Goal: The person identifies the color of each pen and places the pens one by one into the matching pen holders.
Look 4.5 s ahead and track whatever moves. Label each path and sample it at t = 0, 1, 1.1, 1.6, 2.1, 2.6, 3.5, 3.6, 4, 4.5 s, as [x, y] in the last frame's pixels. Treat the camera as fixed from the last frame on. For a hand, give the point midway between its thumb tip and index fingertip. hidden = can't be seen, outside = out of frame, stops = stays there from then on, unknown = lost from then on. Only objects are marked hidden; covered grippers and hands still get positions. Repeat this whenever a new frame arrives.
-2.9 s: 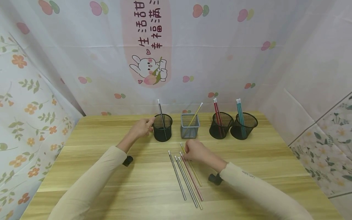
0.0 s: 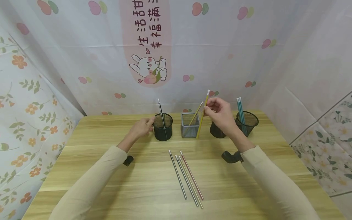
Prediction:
yellow pencil: [202, 115] [197, 115] [194, 117] stops
right hand: [207, 107] [203, 109] [202, 110] [207, 109] [197, 126] [193, 135] [189, 154] [188, 155] [187, 157] [187, 158]

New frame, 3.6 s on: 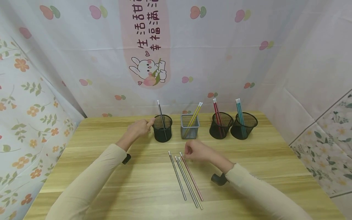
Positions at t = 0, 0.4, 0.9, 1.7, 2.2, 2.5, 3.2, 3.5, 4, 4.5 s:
red pencil: [191, 177] [192, 176] [193, 175] [198, 173] [200, 169] [201, 166] [204, 154] [205, 149] [211, 140] [218, 129]
right hand: [188, 156] [186, 157] [187, 159] [187, 160] [190, 155] [193, 150] [199, 139] [203, 135] [211, 126] [221, 116]

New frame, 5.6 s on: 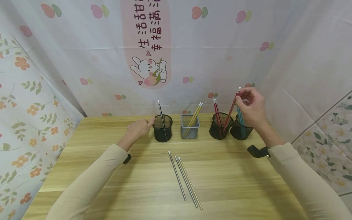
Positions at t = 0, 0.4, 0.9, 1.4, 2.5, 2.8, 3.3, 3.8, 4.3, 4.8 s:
red pencil: [231, 111] [230, 109] [228, 108] [224, 114] [215, 120] stops
right hand: [240, 96] [240, 94] [237, 93] [229, 99] [227, 108] [222, 115] [206, 134] [195, 155] [186, 165] [186, 166]

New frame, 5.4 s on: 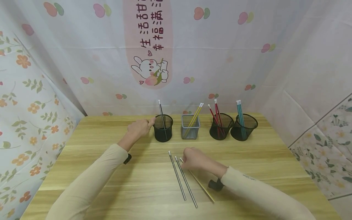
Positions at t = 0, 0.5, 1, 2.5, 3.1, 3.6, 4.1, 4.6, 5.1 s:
yellow pencil: [197, 180] [202, 177] [208, 172] [199, 152] [196, 136] [195, 119] [196, 112] [199, 106] [195, 117]
right hand: [190, 166] [193, 161] [200, 155] [198, 137] [199, 120] [201, 105] [203, 98] [206, 92] [202, 106]

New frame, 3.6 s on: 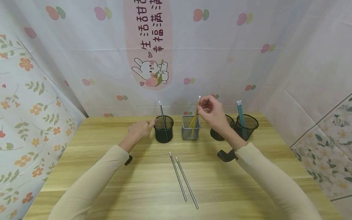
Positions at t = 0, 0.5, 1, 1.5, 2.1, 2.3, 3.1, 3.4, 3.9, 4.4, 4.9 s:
yellow pencil: [195, 120] [195, 112] [197, 107] [194, 117] stops
right hand: [201, 106] [203, 99] [206, 93] [202, 106] [206, 107] [203, 113] [183, 155] [179, 161] [177, 165] [178, 166] [179, 163]

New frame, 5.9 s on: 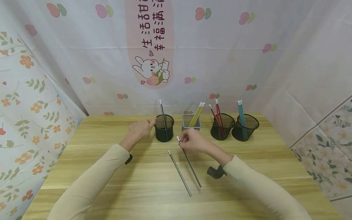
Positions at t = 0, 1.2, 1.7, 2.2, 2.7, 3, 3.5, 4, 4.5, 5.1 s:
black pencil: [189, 162] [176, 117] [169, 107] [164, 113] [164, 121] stops
right hand: [182, 145] [176, 101] [172, 91] [164, 97] [162, 111] [165, 113] [176, 124] [184, 142] [178, 153] [172, 156]

